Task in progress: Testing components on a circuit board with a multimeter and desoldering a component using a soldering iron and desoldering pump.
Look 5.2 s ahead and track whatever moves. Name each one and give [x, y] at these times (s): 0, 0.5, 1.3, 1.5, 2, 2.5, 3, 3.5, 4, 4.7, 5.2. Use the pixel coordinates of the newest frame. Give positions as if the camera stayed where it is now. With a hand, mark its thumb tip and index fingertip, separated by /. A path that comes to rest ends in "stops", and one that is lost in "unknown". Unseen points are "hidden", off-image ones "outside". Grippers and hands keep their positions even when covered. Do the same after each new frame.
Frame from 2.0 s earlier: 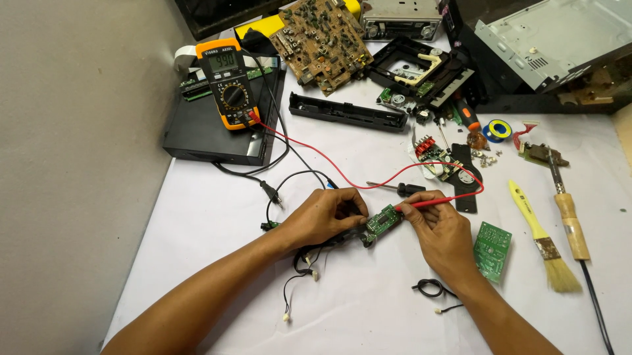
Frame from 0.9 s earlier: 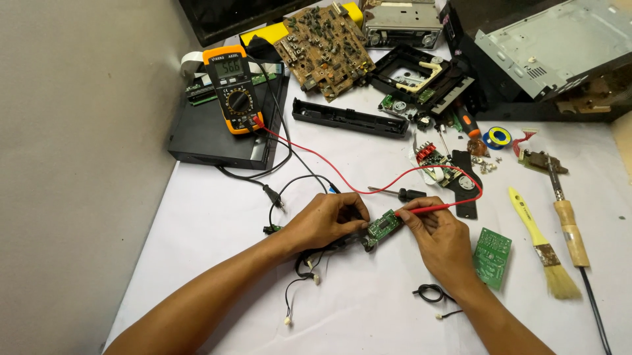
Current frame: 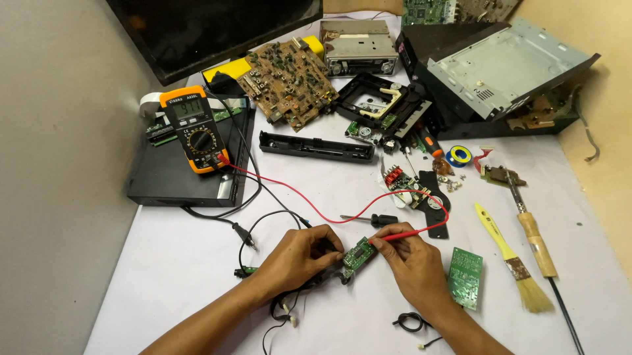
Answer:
small green circuit board with black wires: [357, 257] [356, 257] [358, 256] [358, 256] [358, 256] [357, 256] [357, 255] [356, 255] [356, 250] [354, 244] [356, 243]
left hand: [341, 257]/[340, 257] [341, 257]/[340, 256] [342, 257]/[341, 255] [341, 257]/[340, 255] [342, 257]/[340, 255] [342, 256]/[341, 255] [342, 254]/[339, 254] [342, 254]/[339, 253] [339, 248]/[337, 247] stops

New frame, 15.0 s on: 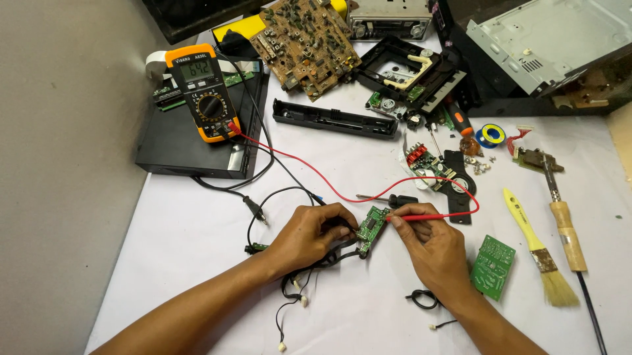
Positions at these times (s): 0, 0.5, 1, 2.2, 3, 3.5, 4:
red multimeter probe: [418, 217] [417, 218] [421, 217] [420, 218] [390, 250] [243, 254] [207, 250]
left hand: [346, 230]/[354, 229] [344, 230]/[355, 229] [344, 230]/[355, 229] [344, 229]/[355, 229] [341, 207]/[352, 224] [302, 192]/[277, 218] [239, 212]/[241, 168]
right hand: [395, 220]/[395, 215] [395, 219]/[396, 215] [399, 219]/[400, 213] [398, 218]/[398, 213] [385, 264]/[408, 278] [396, 257]/[406, 258] [561, 236]/[585, 239]

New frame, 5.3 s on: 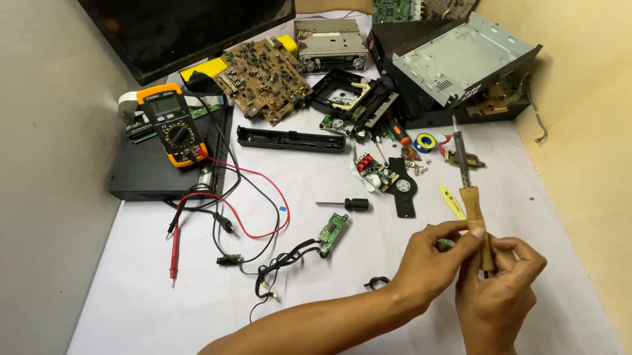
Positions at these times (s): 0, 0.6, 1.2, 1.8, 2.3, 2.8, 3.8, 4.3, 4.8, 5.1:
small green circuit board with black wires: [333, 231] [333, 231] [335, 229] [338, 227] [344, 234] stops
soldering iron with wooden handle: [472, 204] [500, 203] [583, 150] [504, 168] [475, 168] [468, 170] [501, 172] [469, 168] [466, 170] [474, 168]
left hand: [481, 229]/[484, 230] [530, 224]/[524, 254] [384, 243]/[364, 210] [333, 243]/[330, 220] [331, 244]/[336, 227] [333, 246]/[334, 226] [334, 250]/[335, 227] [357, 144]/[371, 142] [377, 132]/[375, 131] [379, 134]/[379, 131]
right hand: [476, 239]/[506, 248] [507, 258]/[552, 238] [626, 161]/[598, 172] [525, 164]/[522, 170] [489, 162]/[492, 166] [480, 166]/[484, 168] [528, 168]/[515, 177] [485, 164]/[486, 167] [480, 167]/[483, 166] [493, 163]/[492, 166]

